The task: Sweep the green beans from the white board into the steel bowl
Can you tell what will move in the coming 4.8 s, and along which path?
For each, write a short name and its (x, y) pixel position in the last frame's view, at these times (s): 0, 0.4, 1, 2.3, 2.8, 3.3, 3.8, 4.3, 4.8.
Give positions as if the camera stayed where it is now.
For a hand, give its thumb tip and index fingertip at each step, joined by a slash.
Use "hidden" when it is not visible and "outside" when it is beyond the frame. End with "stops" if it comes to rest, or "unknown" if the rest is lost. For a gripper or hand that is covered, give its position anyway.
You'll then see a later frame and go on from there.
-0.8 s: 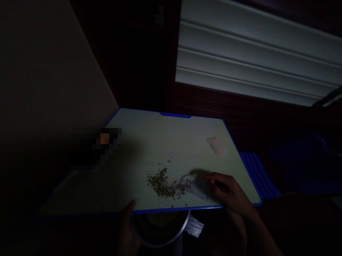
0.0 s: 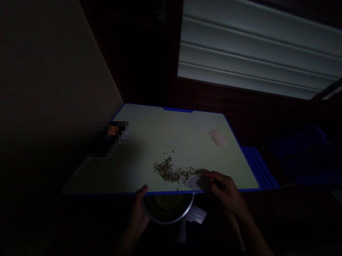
clear plastic protractor: (198, 183) (197, 178) (194, 179) (193, 184) (192, 180) (192, 184) (188, 180) (187, 183) (187, 184)
right hand: (209, 183)/(201, 177) (203, 178)/(196, 172) (203, 177)/(196, 172) (201, 180)/(193, 176) (201, 179)/(194, 174) (200, 180)/(193, 175) (197, 178)/(189, 173) (196, 181)/(188, 177) (196, 181)/(188, 177)

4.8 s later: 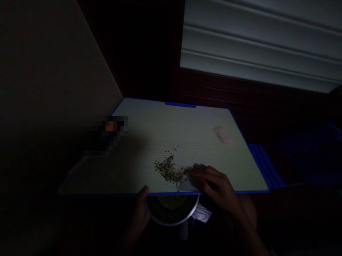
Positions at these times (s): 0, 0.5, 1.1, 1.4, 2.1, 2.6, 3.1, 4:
clear plastic protractor: (190, 185) (196, 179) (202, 178) (200, 179) (195, 181) (195, 179) (192, 181) (194, 180)
right hand: (200, 182)/(192, 177) (206, 176)/(199, 172) (211, 175)/(204, 169) (210, 177)/(202, 172) (206, 179)/(199, 173) stops

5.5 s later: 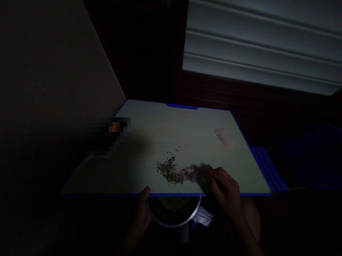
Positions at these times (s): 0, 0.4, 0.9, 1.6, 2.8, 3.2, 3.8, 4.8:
clear plastic protractor: (203, 179) (193, 183) (196, 186) (194, 189) (190, 189) (206, 179) (202, 183) (200, 189)
right hand: (209, 180)/(202, 173) (206, 185)/(198, 177) (207, 185)/(200, 180) (206, 188)/(198, 182) (204, 187)/(196, 183) (216, 180)/(210, 174) (212, 184)/(207, 178) (212, 187)/(205, 182)

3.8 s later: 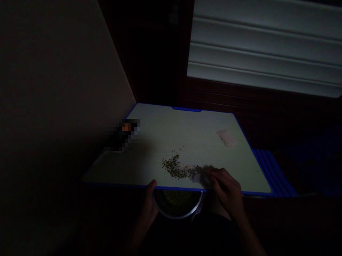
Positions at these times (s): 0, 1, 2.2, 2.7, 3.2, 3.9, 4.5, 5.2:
clear plastic protractor: (203, 178) (201, 183) (203, 177) (203, 179) (200, 181) (198, 177) (189, 168) (188, 178)
right hand: (212, 180)/(207, 175) (212, 183)/(205, 178) (214, 180)/(209, 173) (214, 181)/(208, 175) (212, 183)/(206, 177) (210, 182)/(205, 175) (200, 171)/(196, 166) (201, 178)/(195, 174)

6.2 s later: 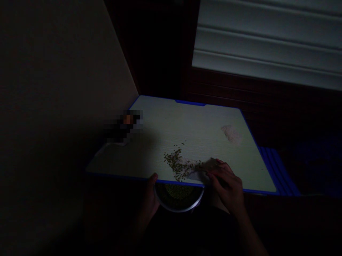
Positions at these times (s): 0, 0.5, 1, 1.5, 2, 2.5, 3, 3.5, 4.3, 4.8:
clear plastic protractor: (199, 176) (197, 178) (198, 177) (201, 181) (196, 180) (196, 178) (193, 180) (193, 180) (192, 177) (191, 181)

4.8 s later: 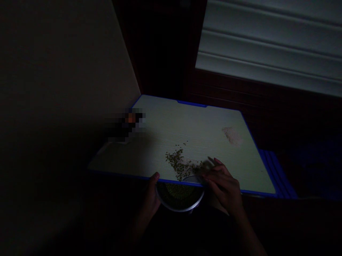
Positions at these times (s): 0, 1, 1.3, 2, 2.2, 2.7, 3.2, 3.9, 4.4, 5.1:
clear plastic protractor: (192, 181) (187, 178) (188, 179) (187, 178) (187, 179) (187, 181) (190, 176) (191, 174) (190, 178) (189, 179)
right hand: (206, 181)/(202, 179) (202, 178)/(197, 175) (202, 179)/(198, 176) (202, 178)/(196, 175) (201, 178)/(196, 175) (201, 179)/(195, 176) (203, 178)/(199, 175) (204, 177)/(200, 174) (204, 179)/(199, 177) (202, 179)/(198, 177)

